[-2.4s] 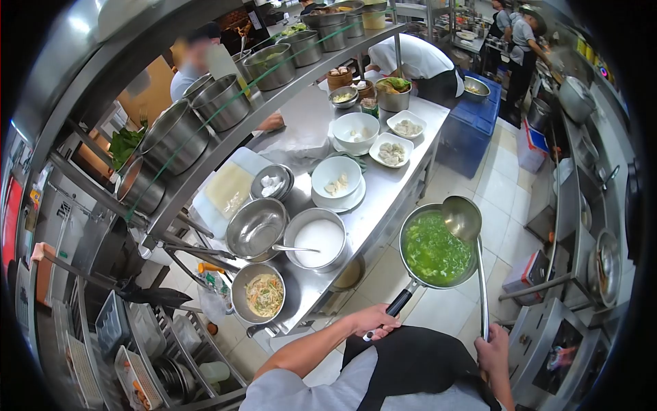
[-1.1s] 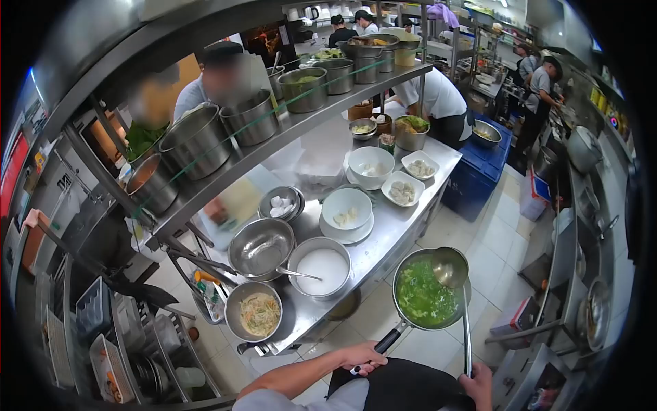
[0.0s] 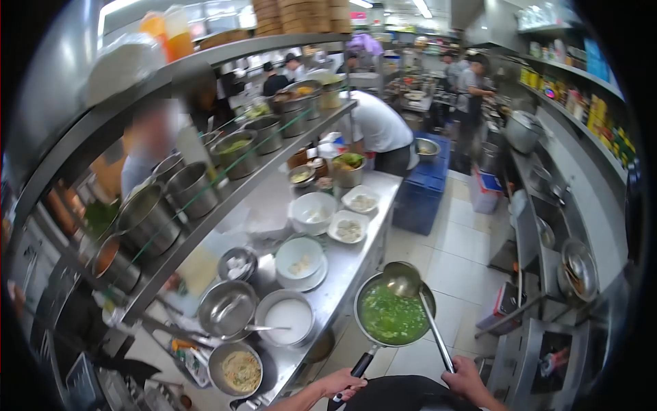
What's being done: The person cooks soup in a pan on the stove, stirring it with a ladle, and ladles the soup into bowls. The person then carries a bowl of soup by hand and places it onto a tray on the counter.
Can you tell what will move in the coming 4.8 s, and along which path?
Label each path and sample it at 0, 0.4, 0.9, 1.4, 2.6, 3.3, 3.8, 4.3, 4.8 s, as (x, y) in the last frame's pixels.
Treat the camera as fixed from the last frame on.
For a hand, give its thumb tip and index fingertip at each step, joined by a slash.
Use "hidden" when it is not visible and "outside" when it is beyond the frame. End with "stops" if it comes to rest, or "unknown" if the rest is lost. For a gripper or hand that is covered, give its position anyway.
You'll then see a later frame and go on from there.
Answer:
black-handled pan of green soup: (395, 308) (388, 307) (385, 304) (380, 301) (400, 296) (412, 298) (422, 297) (431, 299) (436, 300)
steel ladle with wooden handle: (431, 321) (431, 316) (428, 318) (430, 318) (450, 311) (452, 308) (442, 340) (476, 336) (467, 353)
left hand: (368, 379)/(357, 381) (366, 380)/(354, 381) (364, 378)/(357, 378) (362, 374)/(354, 374) (372, 372)/(364, 368) (385, 373)/(376, 369) (394, 371)/(386, 367) (398, 372)/(391, 368) (407, 373)/(400, 370)
right hand: (445, 375)/(452, 374) (448, 372)/(452, 370) (443, 371)/(447, 368) (445, 369)/(448, 367) (463, 356)/(469, 355) (468, 344)/(474, 341) (466, 378)/(471, 373) (481, 388)/(486, 387) (469, 388)/(474, 389)

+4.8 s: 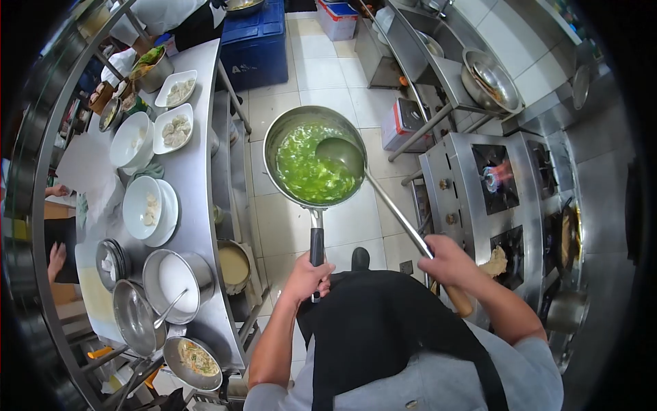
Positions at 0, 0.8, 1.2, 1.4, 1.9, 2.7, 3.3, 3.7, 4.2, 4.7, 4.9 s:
black-handled pan of green soup: (315, 157) (183, 212) (104, 261) (93, 273) (78, 305) (112, 279) (185, 213) (199, 202) (235, 172) (251, 173) (259, 173)
steel ladle with wooden handle: (395, 212) (324, 224) (248, 211) (198, 214) (159, 217) (163, 211) (307, 155) (319, 193) (355, 180) (355, 186) (360, 205)
left hand: (333, 265)/(323, 266) (286, 292)/(276, 293) (261, 290)/(252, 294) (257, 291)/(249, 296) (256, 296)/(249, 300) (263, 301)/(253, 304) (278, 293)/(266, 294) (290, 278)/(279, 281) (297, 270)/(286, 275) (303, 271)/(292, 274) (308, 271)/(297, 273)
right hand: (423, 258)/(430, 254) (384, 267)/(376, 265) (326, 251)/(319, 248) (268, 249)/(262, 246) (193, 240)/(204, 239) (203, 236)/(206, 231) (367, 195)/(374, 187) (376, 233)/(381, 222) (409, 239)/(417, 236) (403, 235)/(411, 231) (402, 250)/(410, 246)

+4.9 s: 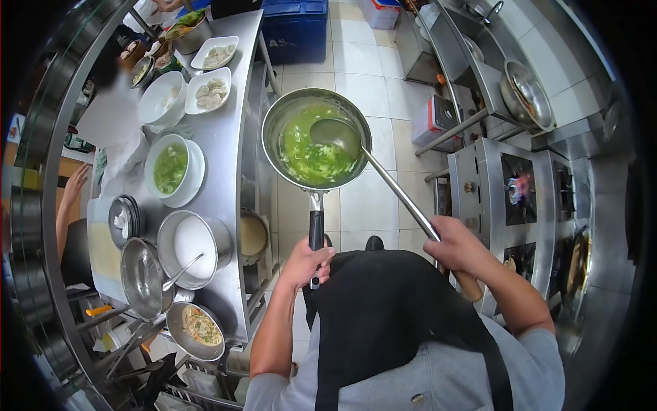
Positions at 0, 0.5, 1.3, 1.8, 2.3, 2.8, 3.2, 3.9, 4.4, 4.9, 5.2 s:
black-handled pan of green soup: (316, 140) (332, 140) (491, 178) (541, 192) (537, 190) stops
steel ladle with wooden handle: (397, 191) (390, 205) (481, 229) (540, 230) (541, 215) (335, 162) (204, 150) (198, 161) (195, 178) (182, 188) (188, 183)
left hand: (334, 250)/(322, 251) (340, 256)/(326, 258) (425, 242)/(420, 238) (508, 230)/(504, 226) (502, 217)/(491, 223) (309, 254)/(309, 259) (301, 282)/(305, 287) (294, 275)/(297, 282) (296, 277)/(297, 281) stops
right hand: (431, 242)/(438, 239) (419, 251)/(427, 256) (474, 277)/(477, 273) (523, 259)/(524, 261) (538, 261)/(537, 259) (412, 213)/(404, 208) (265, 163)/(264, 154) (246, 179)/(254, 169) (234, 198)/(245, 195) (213, 202)/(217, 199) (227, 203)/(228, 197)

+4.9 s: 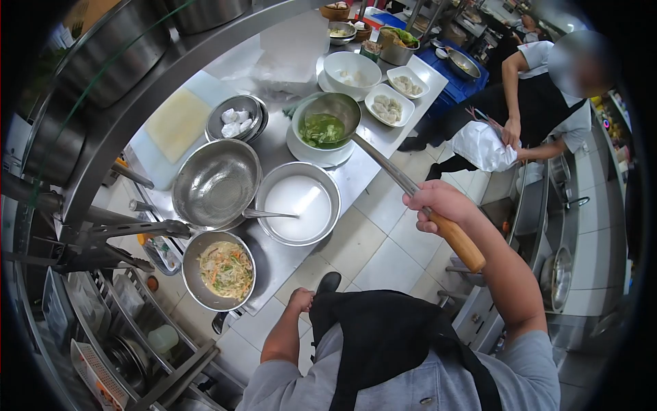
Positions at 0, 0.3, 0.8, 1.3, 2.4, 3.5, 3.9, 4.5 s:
steel ladle with wooden handle: (390, 170) (393, 169) (394, 171) (403, 167) (425, 169) (486, 250) (505, 252) (521, 314)
round white soup bowl: (322, 125) (322, 125) (322, 125) (322, 125) (334, 123) (464, 190) (482, 209) (514, 271)
left hand: (315, 292)/(312, 296) (314, 292)/(313, 297) (330, 282)/(326, 285) (373, 258)/(369, 258) (308, 120)/(309, 125) (457, 173)/(451, 175) (476, 192)/(470, 194) (515, 256)/(511, 256)
right hand: (411, 204)/(411, 203) (413, 212)/(414, 208) (418, 226)/(425, 223) (424, 220)/(429, 217) (441, 232)/(444, 228) (477, 286)/(474, 288) (499, 278)/(493, 279) (512, 332)/(507, 328)

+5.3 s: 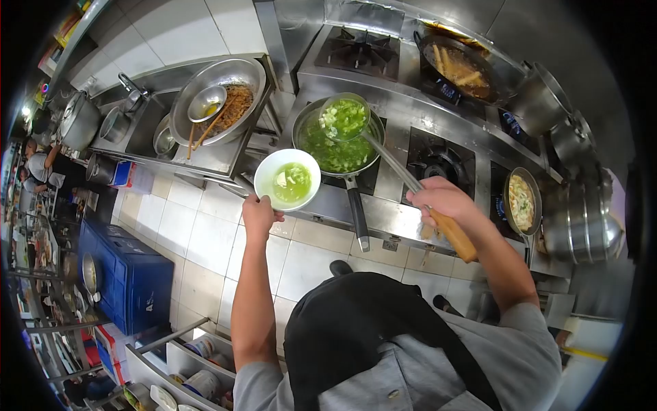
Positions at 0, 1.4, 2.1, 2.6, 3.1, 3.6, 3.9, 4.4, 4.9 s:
steel ladle with wooden handle: (396, 166) (347, 157) (364, 160) (388, 181) (401, 167) (397, 159) (397, 166) (399, 169) (388, 163)
round white soup bowl: (287, 180) outside stops
left hand: (266, 198)/(270, 201) outside outside (302, 366)/(302, 370) (298, 344)/(295, 344) (285, 319)/(284, 318) (294, 344)/(292, 344) (288, 328)/(288, 329) (278, 348)/(285, 353)
right hand: (415, 198)/(414, 200) (348, 173)/(355, 178) (363, 181)/(367, 185) (386, 204)/(388, 205) (418, 214)/(423, 210) (414, 200)/(419, 195) (410, 212)/(415, 210) (413, 205)/(414, 206) (399, 194)/(405, 200)

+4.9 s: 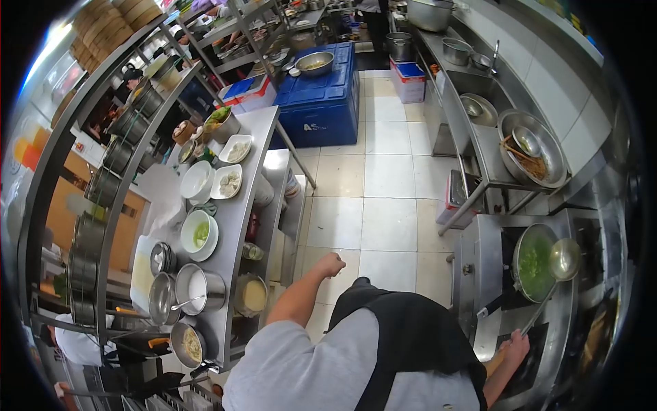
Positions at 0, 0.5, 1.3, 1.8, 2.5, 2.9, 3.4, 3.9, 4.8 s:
steel ladle with wooden handle: (540, 308) (543, 312) (439, 225) (362, 169) (339, 148) (346, 153) (344, 150) (343, 149) (345, 159)
left hand: (343, 263)/(337, 271) (331, 264)/(326, 272) (241, 177)/(246, 179) (179, 156)/(181, 157) (157, 155)/(156, 157) (154, 152)/(155, 154) (135, 199)/(135, 200) (139, 220)/(141, 223) (138, 218)/(140, 220)
right hand: (519, 327)/(515, 334) (528, 349)/(528, 345) (462, 279)/(459, 273) (376, 191)/(375, 190) (350, 163)/(350, 162) (356, 166)/(355, 166) (356, 160)/(357, 161) (356, 159)/(355, 158) (358, 170)/(357, 170)

